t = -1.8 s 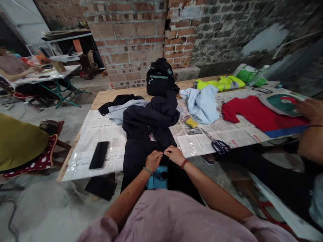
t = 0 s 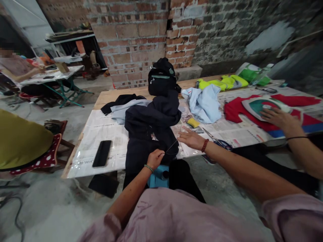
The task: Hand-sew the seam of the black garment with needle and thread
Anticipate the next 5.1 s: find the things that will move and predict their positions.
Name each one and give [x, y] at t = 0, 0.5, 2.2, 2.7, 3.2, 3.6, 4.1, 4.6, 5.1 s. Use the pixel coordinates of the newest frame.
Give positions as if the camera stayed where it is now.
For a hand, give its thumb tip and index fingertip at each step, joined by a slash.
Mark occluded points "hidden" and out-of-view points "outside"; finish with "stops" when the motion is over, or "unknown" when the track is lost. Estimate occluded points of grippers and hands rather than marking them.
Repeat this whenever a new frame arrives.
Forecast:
sewing needle with thread: [177, 139] [201, 119] hidden hidden hidden hidden hidden hidden hidden
right hand: [182, 139]/[178, 141] [205, 121]/[200, 119] [272, 97]/[267, 93] unknown

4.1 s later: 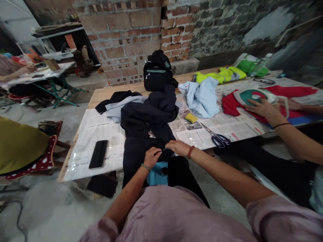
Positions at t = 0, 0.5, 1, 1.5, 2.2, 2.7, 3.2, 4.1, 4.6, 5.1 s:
sewing needle with thread: hidden hidden hidden hidden hidden [161, 148] [162, 149] [173, 140] hidden hidden
right hand: [169, 147]/[166, 149] [168, 148]/[165, 150] [168, 149]/[165, 151] [169, 148]/[165, 151] [167, 151]/[166, 153] [164, 147]/[161, 148] [162, 146]/[162, 145] [175, 141]/[172, 141] [162, 153]/[160, 152] [163, 151]/[159, 149]

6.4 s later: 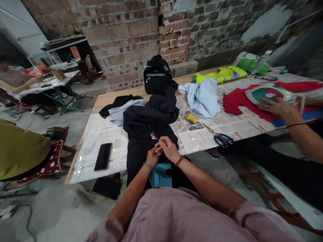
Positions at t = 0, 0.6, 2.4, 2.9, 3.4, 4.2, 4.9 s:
left hand: [161, 151]/[161, 154] [162, 151]/[163, 151] [162, 151]/[163, 151] [162, 151]/[163, 151] [161, 153]/[163, 150] [136, 158]/[138, 157] [125, 156]/[128, 156]
right hand: [160, 141]/[158, 140] [168, 145]/[163, 147] unknown

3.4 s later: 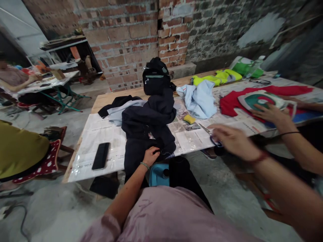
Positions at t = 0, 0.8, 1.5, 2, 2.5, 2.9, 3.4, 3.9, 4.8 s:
left hand: [159, 152]/[161, 150] [134, 157]/[135, 156] [123, 155]/[126, 154] [167, 159]/[167, 156] [165, 158]/[167, 155] [165, 158]/[166, 155] [165, 157]/[165, 152] [164, 158]/[167, 155] [163, 154]/[163, 155]

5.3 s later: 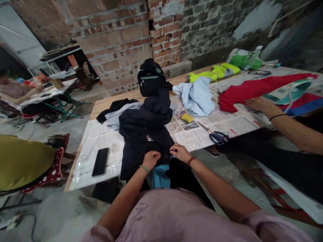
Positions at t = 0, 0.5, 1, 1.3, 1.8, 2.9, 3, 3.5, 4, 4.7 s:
sewing needle with thread: [171, 147] [167, 152] [163, 157] [163, 157] hidden [166, 158] [168, 148] [159, 158] [160, 159] [160, 155]
right hand: [171, 151]/[170, 152] [168, 159]/[164, 155] [165, 159]/[162, 160] [165, 159]/[162, 159] [164, 159]/[162, 162] [167, 156]/[166, 158] [168, 150]/[167, 151] [160, 156]/[161, 159] [159, 157]/[160, 158] [160, 153]/[161, 152]

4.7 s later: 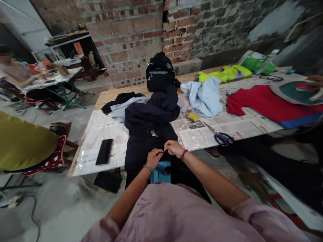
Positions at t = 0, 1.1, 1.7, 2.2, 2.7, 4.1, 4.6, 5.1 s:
sewing needle with thread: [165, 150] [157, 145] [173, 127] [189, 110] hidden hidden hidden hidden
right hand: [165, 148]/[166, 147] [160, 141]/[160, 141] [177, 131]/[171, 131] [193, 111]/[189, 111] [214, 95]/[210, 94] unknown

